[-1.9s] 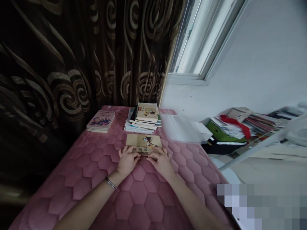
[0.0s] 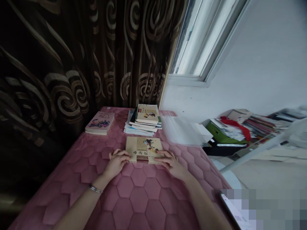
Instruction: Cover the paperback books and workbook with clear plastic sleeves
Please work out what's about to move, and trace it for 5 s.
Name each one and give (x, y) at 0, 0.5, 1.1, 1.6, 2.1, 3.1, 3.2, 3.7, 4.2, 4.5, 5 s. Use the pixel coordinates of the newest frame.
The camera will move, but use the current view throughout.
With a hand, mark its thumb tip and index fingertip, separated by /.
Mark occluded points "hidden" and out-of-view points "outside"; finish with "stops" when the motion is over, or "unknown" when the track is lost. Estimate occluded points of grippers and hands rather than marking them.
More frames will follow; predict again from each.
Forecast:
beige illustrated paperback book: (144, 149) (145, 151) (145, 156) (144, 154) (145, 153) (143, 141) (144, 140) (145, 148) (143, 149) (144, 154) (143, 155)
left hand: (126, 160)/(132, 160) (136, 168)/(136, 170) (132, 152)/(130, 153) (132, 150)/(132, 150) (140, 151)/(136, 149) (134, 146)/(131, 141) (133, 147)/(130, 142) (132, 149)/(132, 147) (133, 147)/(132, 144) (130, 153)/(131, 142) (137, 156)/(134, 147)
right hand: (163, 162)/(155, 160) (148, 139)/(146, 140) (155, 153)/(158, 159) stops

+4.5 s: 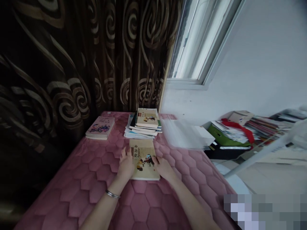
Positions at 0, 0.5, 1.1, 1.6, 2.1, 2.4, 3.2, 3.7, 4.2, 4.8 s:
beige illustrated paperback book: (144, 159) (143, 160) (144, 158) (143, 156) (133, 155) (115, 143) (101, 126) stops
left hand: (130, 158)/(131, 147) (137, 162)/(134, 152) (136, 155)/(134, 154) (135, 149)/(134, 153) (123, 157)/(124, 153) (103, 146)/(103, 141) (94, 125)/(94, 126) (91, 131)/(91, 128) (91, 136)/(90, 129) (90, 137)/(87, 129)
right hand: (153, 157)/(151, 161) (150, 161)/(150, 155) (154, 158)/(155, 152) unknown

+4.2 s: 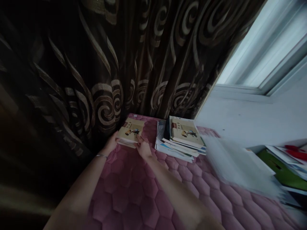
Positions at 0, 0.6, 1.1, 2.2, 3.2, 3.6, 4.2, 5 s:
beige illustrated paperback book: (185, 132) (185, 132) (185, 132) (187, 128) (186, 189) (186, 188) (188, 190) (188, 192)
clear plastic book sleeve: hidden hidden hidden hidden hidden (237, 158) (248, 164) (183, 192)
left hand: (120, 139)/(119, 131) (119, 140)/(117, 131) (167, 192)/(168, 180) (171, 195)/(171, 182) (165, 185)/(164, 170) (166, 185)/(164, 171) (167, 185)/(164, 171) (162, 177)/(158, 169)
right hand: (135, 143)/(135, 135) (135, 146)/(137, 135) (197, 191)/(189, 182) (187, 141)/(184, 134) (192, 221)/(186, 214) (253, 180)/(250, 167) (296, 181)/(282, 179) (208, 205)/(202, 201)

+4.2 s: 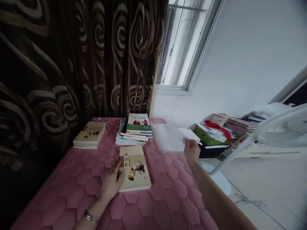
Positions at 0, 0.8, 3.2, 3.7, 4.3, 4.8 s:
beige illustrated paperback book: (134, 167) (132, 168) (133, 167) (174, 153) (159, 165) (149, 173)
clear plastic book sleeve: (170, 137) (130, 170) (129, 182) (145, 181) (138, 179) (137, 180)
left hand: (121, 171)/(120, 161) (115, 165)/(114, 161) (128, 191)/(122, 172) (159, 196)/(149, 177) (133, 186)/(133, 172) (127, 185)/(130, 172)
right hand: (186, 140)/(184, 141) (142, 171)/(141, 171) (139, 164)/(137, 163) (184, 153)/(183, 150) unknown

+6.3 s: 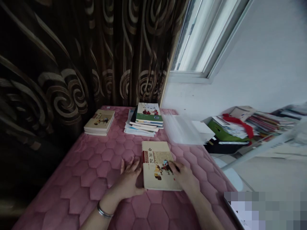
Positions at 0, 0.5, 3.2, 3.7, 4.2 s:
beige illustrated paperback book: (159, 164) (159, 164) (146, 176) stops
clear plastic book sleeve: (145, 169) (145, 168) hidden (144, 150) (145, 151)
right hand: (170, 162)/(168, 164) (170, 161)/(167, 164) (146, 192)/(145, 192) (166, 179)/(164, 179) (155, 200)/(149, 177)

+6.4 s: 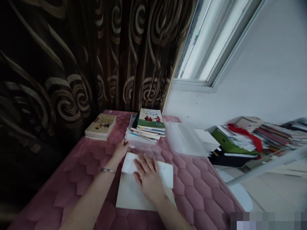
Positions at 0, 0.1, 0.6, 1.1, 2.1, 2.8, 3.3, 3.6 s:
left hand: (129, 142)/(128, 144) (129, 143)/(127, 146) (131, 156)/(130, 145) (131, 157)/(129, 145) (132, 155)/(131, 149) stops
right hand: (136, 172)/(134, 161) (135, 172)/(134, 161) (134, 172)/(132, 162) (134, 174)/(132, 163) (138, 168)/(136, 160) (160, 156)/(163, 152) (162, 155)/(162, 156) (161, 156)/(163, 158)

